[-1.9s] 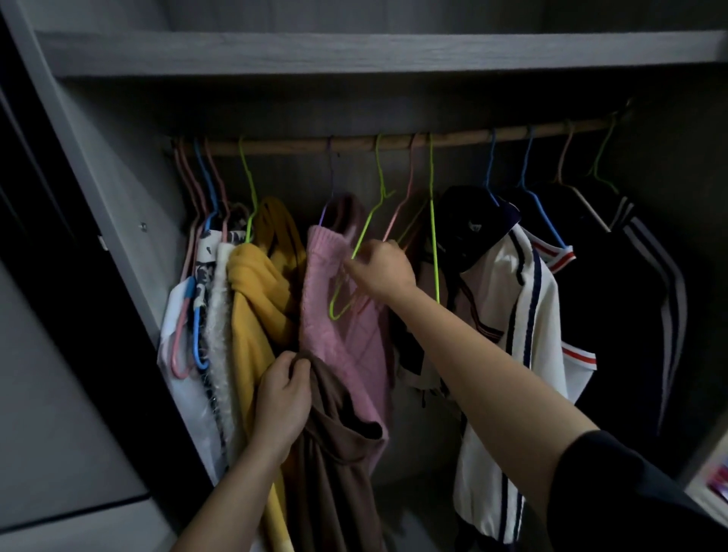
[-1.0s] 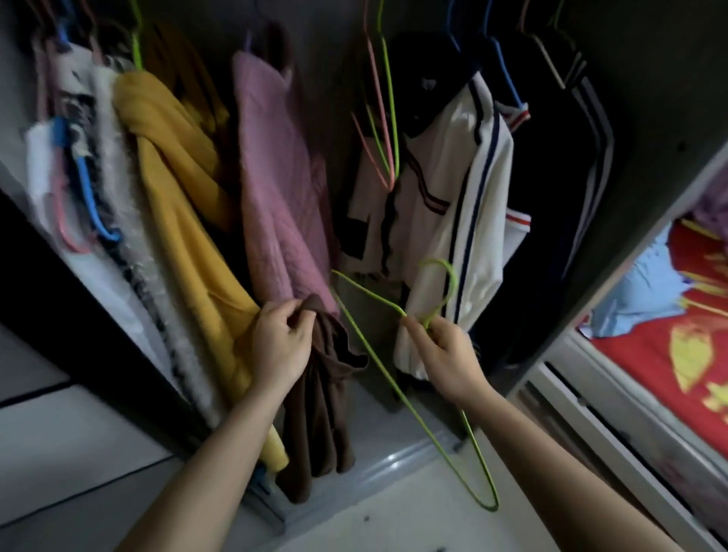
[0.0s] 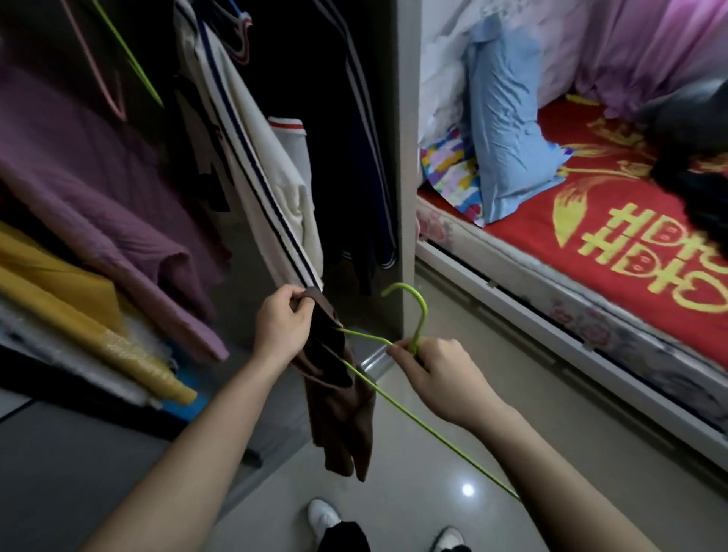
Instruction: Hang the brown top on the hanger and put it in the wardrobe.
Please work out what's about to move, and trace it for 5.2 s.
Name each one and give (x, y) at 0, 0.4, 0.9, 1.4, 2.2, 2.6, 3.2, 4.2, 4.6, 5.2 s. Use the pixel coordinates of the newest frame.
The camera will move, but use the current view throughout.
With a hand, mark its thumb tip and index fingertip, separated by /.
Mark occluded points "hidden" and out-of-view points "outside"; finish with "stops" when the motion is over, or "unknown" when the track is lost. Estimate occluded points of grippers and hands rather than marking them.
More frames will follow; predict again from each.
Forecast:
brown long-sleeved top: (338, 393) (380, 389) (372, 294) (328, 307) (287, 308) (301, 297) (296, 326) (332, 313) (320, 328) (293, 299)
green wire hanger: (409, 370) (426, 356) (454, 277) (414, 256) (400, 193) (356, 164) (341, 180) (336, 166) (305, 186) (281, 184)
left hand: (306, 298)/(308, 298) (337, 274)/(345, 288) (343, 184)/(349, 151) (353, 199)/(362, 195) (335, 148)/(335, 141) (286, 142)/(292, 130) (272, 159)/(280, 139) (303, 139)/(277, 186) (273, 141)/(266, 188) (236, 129)/(237, 174)
right hand: (392, 346)/(409, 373) (411, 318)/(400, 332) (451, 196)/(426, 217) (412, 186)/(431, 213) (349, 269)/(347, 250) (369, 301)/(386, 278) (404, 293)/(419, 284) (463, 199)/(448, 213) (398, 284)/(412, 229) (385, 303)/(400, 283)

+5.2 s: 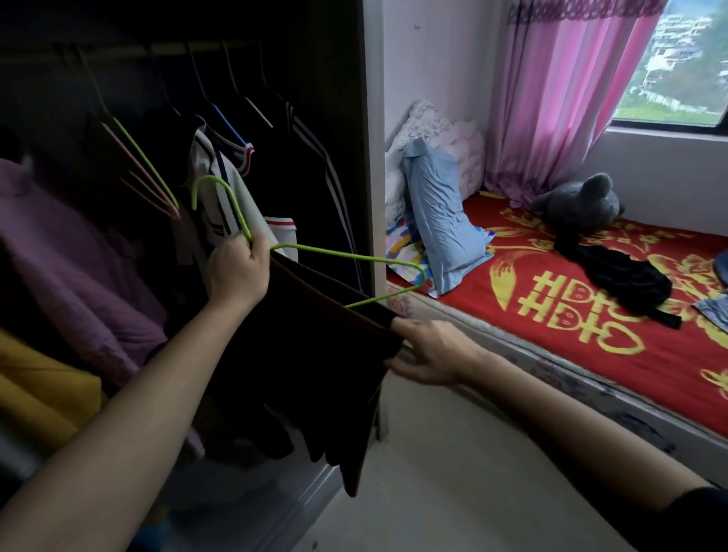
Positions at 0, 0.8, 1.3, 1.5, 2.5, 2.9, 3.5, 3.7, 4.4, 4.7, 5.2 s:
brown long-sleeved top: (307, 364) (350, 395) (348, 368) (342, 354) (384, 392) (375, 361) (343, 379) (349, 389) (354, 387) (359, 394) (358, 380)
green wire hanger: (290, 267) (344, 292) (331, 289) (331, 257) (380, 277) (416, 270) (424, 278) (406, 280) (381, 276) (369, 261) (331, 258)
left hand: (255, 228)/(254, 262) (326, 295)/(332, 287) (312, 278)/(320, 274) (306, 242)/(318, 238) (267, 344)/(252, 327) (294, 342)/(287, 341) (237, 296)/(244, 300) (227, 298)/(234, 304) (209, 305)/(221, 313) (265, 289)/(275, 298) (282, 288)/(289, 278)
right hand: (386, 358)/(395, 339) (387, 293)/(395, 293) (382, 291)/(383, 290) (389, 300)/(383, 297) (365, 283)/(409, 311) (398, 272)/(424, 298) (390, 280)/(413, 312) (373, 284)/(402, 308) (360, 288)/(382, 307) (339, 268)/(375, 295) (409, 261)/(415, 281)

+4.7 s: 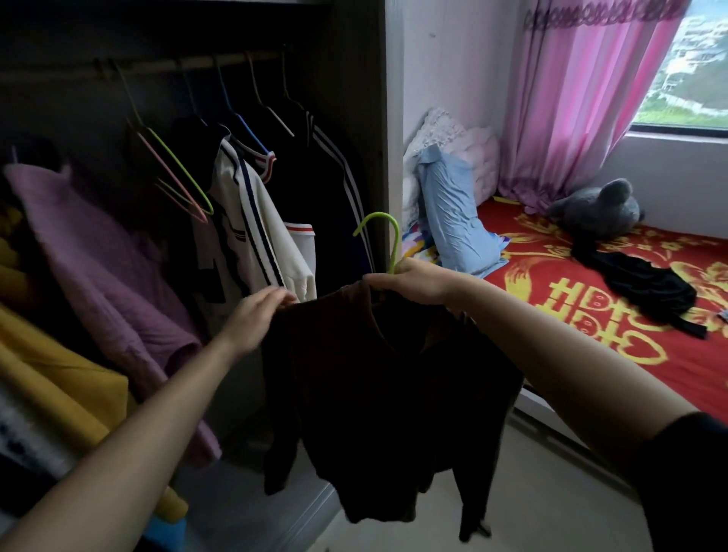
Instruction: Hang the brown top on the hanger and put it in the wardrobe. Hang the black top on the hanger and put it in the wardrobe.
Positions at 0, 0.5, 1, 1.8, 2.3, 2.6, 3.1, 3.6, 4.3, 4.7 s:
brown long-sleeved top: (381, 398) (380, 384) (307, 328) (190, 264) (149, 237) (157, 251) (129, 264) hidden hidden hidden
green wire hanger: (394, 267) (355, 263) (282, 207) (112, 124) (78, 129) (72, 119) hidden hidden hidden hidden
pink knit sweater: (108, 285) (108, 285) (108, 285) (84, 285) (103, 289) (96, 285) (95, 285) (95, 285) hidden hidden
left hand: (291, 292)/(301, 301) (308, 292)/(315, 283) (210, 253)/(220, 258) (21, 213)/outside (29, 216)/(2, 164) (55, 234)/(14, 183) (226, 366)/(212, 340) (500, 337)/(474, 304) (718, 307)/(694, 277) outside/(720, 244)
right hand: (364, 274)/(399, 301) (433, 267)/(438, 287) (384, 219)/(395, 233) (185, 133)/(212, 143) (130, 175)/(147, 182) (175, 210)/(180, 196) (290, 336)/(296, 311) (541, 349)/(553, 317) outside outside

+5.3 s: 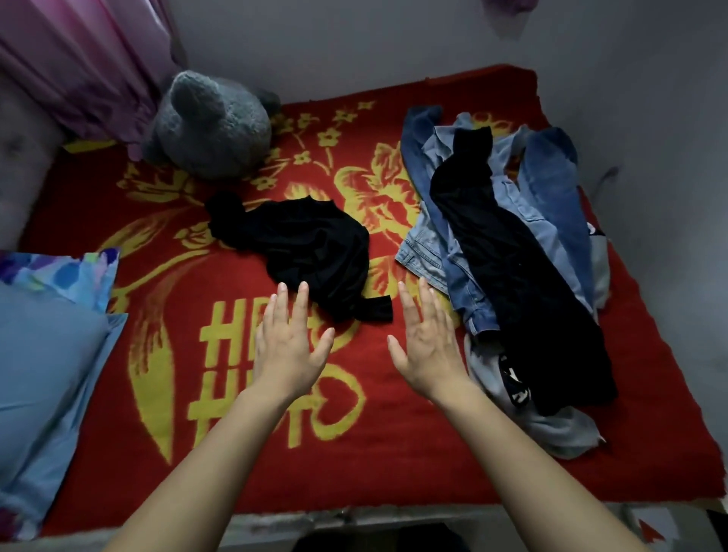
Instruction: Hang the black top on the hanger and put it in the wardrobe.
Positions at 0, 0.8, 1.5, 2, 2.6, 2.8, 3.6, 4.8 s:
black long-sleeved top: (309, 248) (315, 251) (326, 307) (345, 363) (345, 398) (350, 413) (354, 405) outside
left hand: (330, 325)/(299, 280) (308, 358)/(292, 322) (302, 350)/(285, 313) (329, 399)/(315, 410) (339, 356)/(321, 333) (341, 385)/(335, 379) (307, 363)/(306, 337) unknown
right hand: (389, 335)/(407, 281) (323, 303)/(334, 289) (360, 393)/(374, 382) (380, 335)/(394, 324) (374, 383)/(384, 399) (380, 394)/(381, 394) (376, 415)/(375, 389) unknown

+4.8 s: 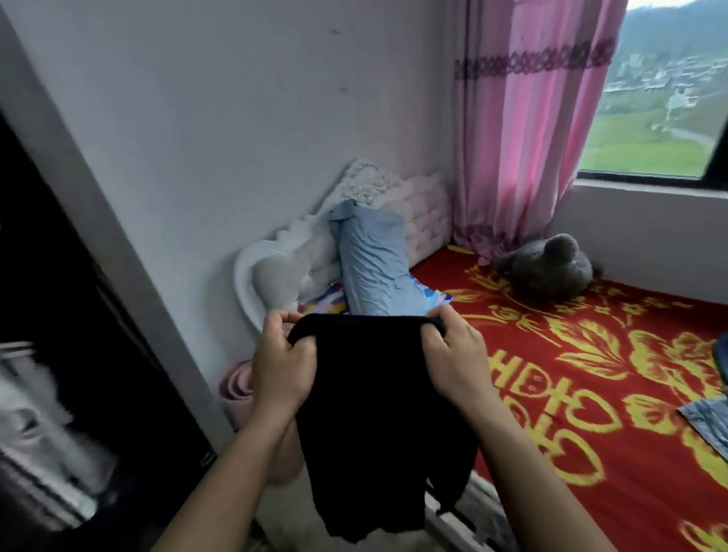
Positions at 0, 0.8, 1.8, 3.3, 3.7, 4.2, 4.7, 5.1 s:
black long-sleeved top: (375, 415) outside outside outside outside outside outside outside
left hand: (308, 330)/(305, 322) outside outside outside outside outside outside outside
right hand: (425, 325)/(422, 330) outside outside outside outside outside outside outside

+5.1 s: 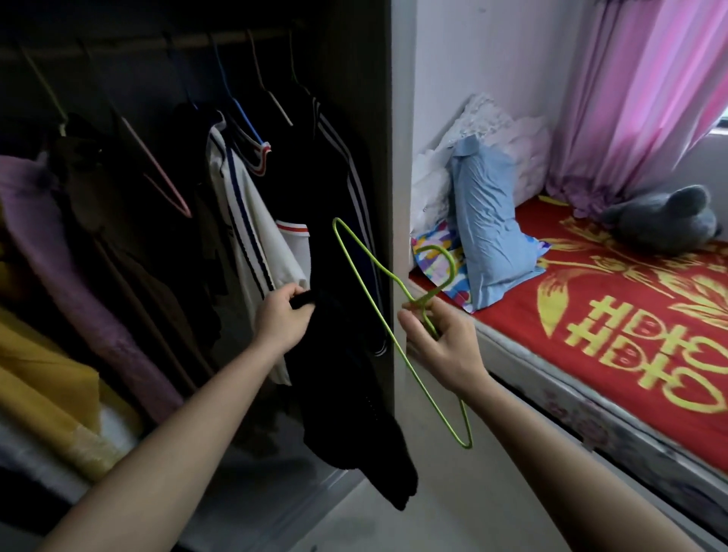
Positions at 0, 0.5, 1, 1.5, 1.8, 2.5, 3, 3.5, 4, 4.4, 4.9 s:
black long-sleeved top: (347, 398) (287, 378) (293, 382) (302, 393) (304, 349) (303, 381) (300, 364) (263, 358) (271, 359) (277, 348) (294, 358)
green wire hanger: (409, 324) (404, 363) (338, 349) (346, 353) (352, 302) (362, 309) (307, 269) (278, 255) (296, 234) (298, 230) (297, 258)
left hand: (314, 301)/(310, 307) (274, 274)/(275, 276) (282, 279)/(286, 267) (308, 287)/(317, 274) (280, 247)/(283, 216) (330, 215)/(303, 256) (264, 203)/(251, 250) (221, 205)/(211, 246) (259, 185)/(227, 239) (281, 201)/(243, 242) (288, 231)/(258, 243)
right hand: (403, 307)/(406, 311) (408, 332)/(401, 350) (318, 318)/(333, 344) (322, 306)/(333, 335) (338, 257)/(347, 293) (351, 251)/(324, 300) (338, 356)/(317, 353) (340, 332)/(321, 348) (321, 328)/(338, 302) (326, 315)/(323, 296) (348, 363)/(359, 346)

